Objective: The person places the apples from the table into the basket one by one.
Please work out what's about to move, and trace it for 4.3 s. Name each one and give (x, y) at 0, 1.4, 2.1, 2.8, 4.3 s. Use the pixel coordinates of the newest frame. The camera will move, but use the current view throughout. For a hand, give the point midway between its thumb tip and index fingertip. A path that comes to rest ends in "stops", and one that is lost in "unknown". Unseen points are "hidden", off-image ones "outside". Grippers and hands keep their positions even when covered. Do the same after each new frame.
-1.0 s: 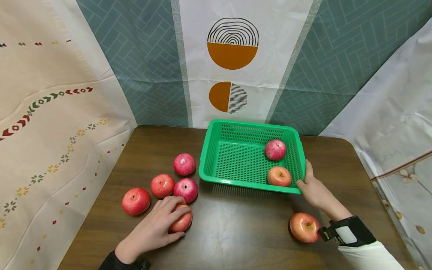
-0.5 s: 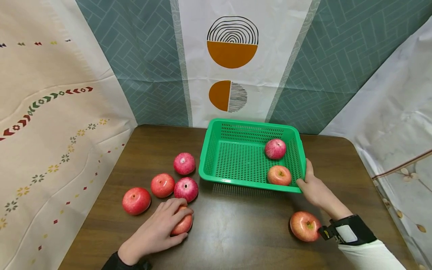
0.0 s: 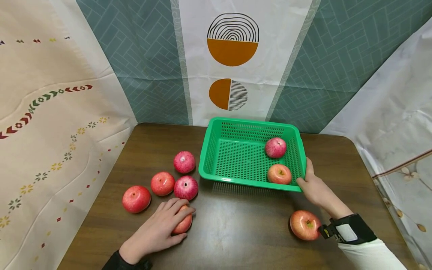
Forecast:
red-orange apple: (180, 219) (195, 213) (210, 200) (229, 169) (262, 158)
left hand: (188, 224) (202, 216) (219, 201) (236, 167) (267, 162)

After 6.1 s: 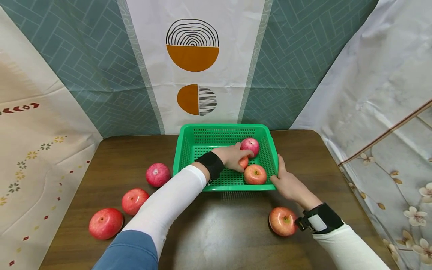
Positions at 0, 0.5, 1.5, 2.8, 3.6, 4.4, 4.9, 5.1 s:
left hand: (247, 164) (244, 163) (241, 159) (206, 157) (135, 188) (117, 215) stops

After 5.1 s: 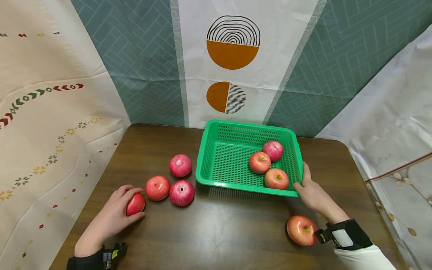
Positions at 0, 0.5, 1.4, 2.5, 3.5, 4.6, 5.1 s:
red apple: (132, 203) (132, 203) (130, 201) (142, 190) (197, 178) (224, 170) (234, 168)
left hand: (142, 204) (139, 204) (135, 200) (148, 187) (204, 177) (228, 171) (238, 172)

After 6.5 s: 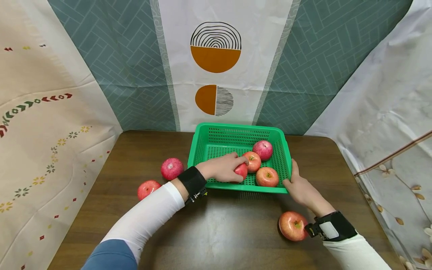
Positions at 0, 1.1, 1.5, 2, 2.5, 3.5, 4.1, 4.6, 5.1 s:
left hand: (243, 173) (244, 177) (245, 178) (246, 178) (246, 179) (246, 178) (243, 174) (239, 169) (229, 162)

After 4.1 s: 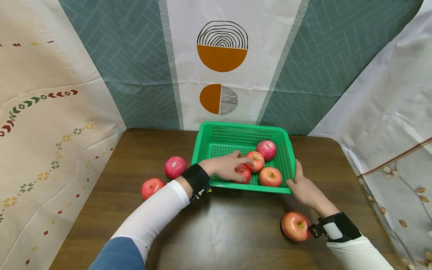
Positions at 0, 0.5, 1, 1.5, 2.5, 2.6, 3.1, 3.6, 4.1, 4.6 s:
left hand: (247, 174) (243, 168) (234, 162) (201, 156) (158, 185) (158, 187) stops

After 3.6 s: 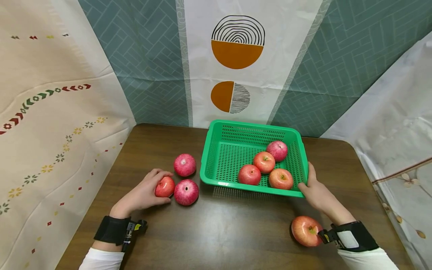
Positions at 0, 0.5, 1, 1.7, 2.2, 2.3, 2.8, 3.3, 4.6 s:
red apple: (163, 187) (164, 186) (161, 186) (159, 180) (161, 172) (162, 171) (181, 162) (201, 153) (251, 143)
left hand: (169, 189) (169, 188) (166, 188) (162, 181) (164, 172) (167, 170) (184, 162) (205, 153) (253, 146)

